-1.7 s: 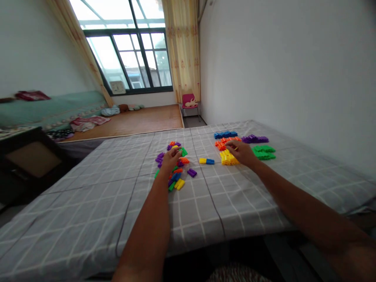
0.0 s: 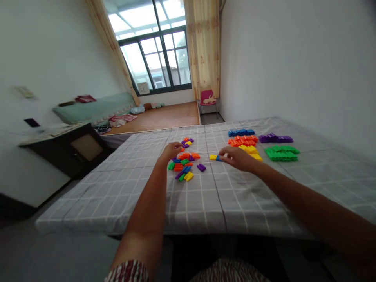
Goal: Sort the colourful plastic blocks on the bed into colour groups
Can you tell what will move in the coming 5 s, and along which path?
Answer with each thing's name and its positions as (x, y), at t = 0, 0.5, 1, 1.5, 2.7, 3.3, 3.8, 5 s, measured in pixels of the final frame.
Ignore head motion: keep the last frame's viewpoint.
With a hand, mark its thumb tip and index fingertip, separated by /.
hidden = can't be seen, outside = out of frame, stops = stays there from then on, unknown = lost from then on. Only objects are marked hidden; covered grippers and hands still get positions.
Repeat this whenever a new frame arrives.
orange plastic block: (196, 156) (196, 156) (196, 150) (204, 153) hidden hidden hidden hidden
orange plastic block: hidden hidden hidden hidden (188, 152) (188, 150) (215, 139) hidden
left hand: (182, 148)/(182, 148) (182, 156)/(182, 150) (194, 152)/(195, 150) (202, 157)/(203, 154) (184, 149)/(187, 147) (174, 152)/(177, 149) stops
right hand: (221, 158)/(220, 157) (209, 162)/(202, 157) (210, 159)/(204, 154) (206, 156)/(205, 152) unknown

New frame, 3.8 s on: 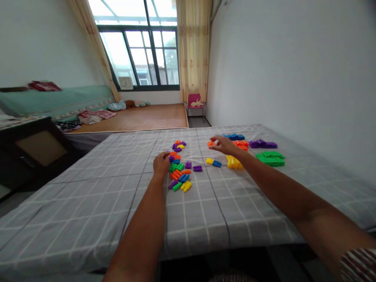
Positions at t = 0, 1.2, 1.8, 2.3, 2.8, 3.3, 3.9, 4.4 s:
orange plastic block: (177, 157) (177, 157) (192, 155) (244, 137) (236, 139) hidden hidden hidden
right hand: (210, 148)/(210, 142) (189, 155)/(185, 153) (193, 154)/(193, 153) (244, 136)/(244, 135) (234, 140)/(237, 140) (199, 145)/(198, 144) (179, 156)/(173, 157) (178, 158)/(175, 155)

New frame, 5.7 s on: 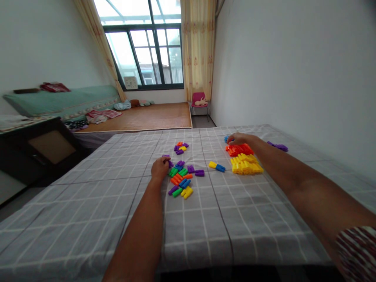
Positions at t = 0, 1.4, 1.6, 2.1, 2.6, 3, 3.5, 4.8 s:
orange plastic block: (180, 144) hidden (188, 150) (233, 133) (251, 139) (249, 139) hidden hidden
purple plastic block: (179, 152) (179, 152) (179, 152) (179, 152) (179, 152) (179, 152) (179, 152) (210, 159)

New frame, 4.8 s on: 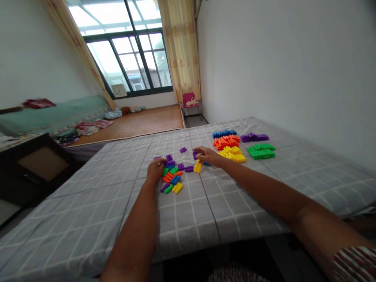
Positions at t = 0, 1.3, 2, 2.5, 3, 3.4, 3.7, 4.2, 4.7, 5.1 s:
purple plastic block: (196, 155) (255, 135) hidden hidden hidden hidden hidden hidden hidden hidden
purple plastic block: (171, 163) (171, 163) (171, 163) (183, 159) (186, 159) (188, 159) (184, 151) (266, 124) (260, 132) (259, 133)
purple plastic block: hidden hidden hidden hidden (167, 166) (164, 165) (158, 159) (208, 136) (239, 129) (242, 132)
left hand: (162, 163)/(166, 160) (160, 163)/(164, 161) (160, 165)/(166, 160) (164, 163)/(165, 161) (164, 169)/(170, 161) (164, 169)/(165, 163) (161, 162)/(161, 154) (207, 140)/(209, 134) (240, 132)/(240, 128) (242, 135)/(242, 131)
right hand: (196, 159)/(193, 152) (254, 132)/(256, 128) (184, 165)/(178, 161) (183, 157)/(183, 157) (187, 161)/(183, 158) (186, 162)/(183, 158) (183, 153)/(181, 150) (262, 128)/(260, 124) (261, 135)/(256, 129) (264, 132)/(261, 125)

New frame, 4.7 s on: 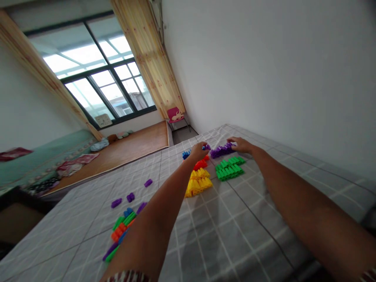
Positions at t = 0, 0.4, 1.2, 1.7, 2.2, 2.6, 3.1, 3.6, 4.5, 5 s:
purple plastic block: (149, 214) (149, 214) (149, 214) (149, 214) (149, 211) (143, 202) (232, 135) (231, 142) (229, 144) hidden
purple plastic block: (142, 208) (142, 208) (142, 208) (142, 208) (139, 206) (139, 204) (162, 171) (218, 142) (221, 144) hidden
left hand: (207, 151)/(207, 145) (212, 152)/(213, 146) (156, 175)/(159, 170) (135, 215)/(144, 206) (143, 209)/(145, 201) (140, 207)/(145, 198) (164, 174)/(167, 167) (220, 146)/(221, 140) (223, 148)/(222, 141) (143, 183)/(146, 178)
right hand: (232, 147)/(226, 141) (234, 144)/(230, 136) (238, 136)/(234, 129) (154, 211)/(149, 206) (154, 218)/(145, 209) (149, 207)/(140, 199) (230, 140)/(228, 136) (233, 145)/(229, 137) (232, 145)/(227, 138) (236, 138)/(233, 131)

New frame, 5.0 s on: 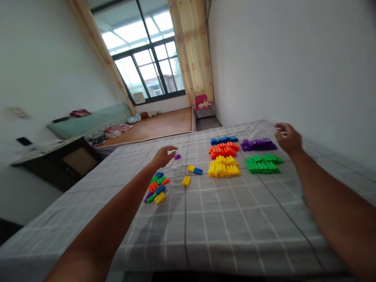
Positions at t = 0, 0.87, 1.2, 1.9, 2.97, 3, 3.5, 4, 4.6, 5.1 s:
purple plastic block: (177, 157) (177, 157) (176, 158) (173, 160) (176, 164) (176, 164) (219, 140) (283, 141) (276, 145) (276, 145)
purple plastic block: (151, 165) (151, 165) (151, 165) (151, 166) (152, 168) (151, 169) (148, 169) (187, 156) (241, 139) (245, 141)
left hand: (175, 153)/(178, 151) (153, 169)/(157, 165) (147, 170)/(152, 165) (147, 171)/(152, 165) (151, 172)/(155, 167) (151, 172)/(155, 167) (150, 171)/(151, 166) unknown
right hand: (277, 133)/(275, 125) (161, 193)/(155, 195) (167, 166)/(162, 166) (171, 161)/(176, 161) (178, 167)/(173, 163) (178, 168)/(173, 163) (220, 147)/(215, 138) (284, 145)/(279, 141) (287, 144)/(283, 136) (284, 141)/(280, 136)

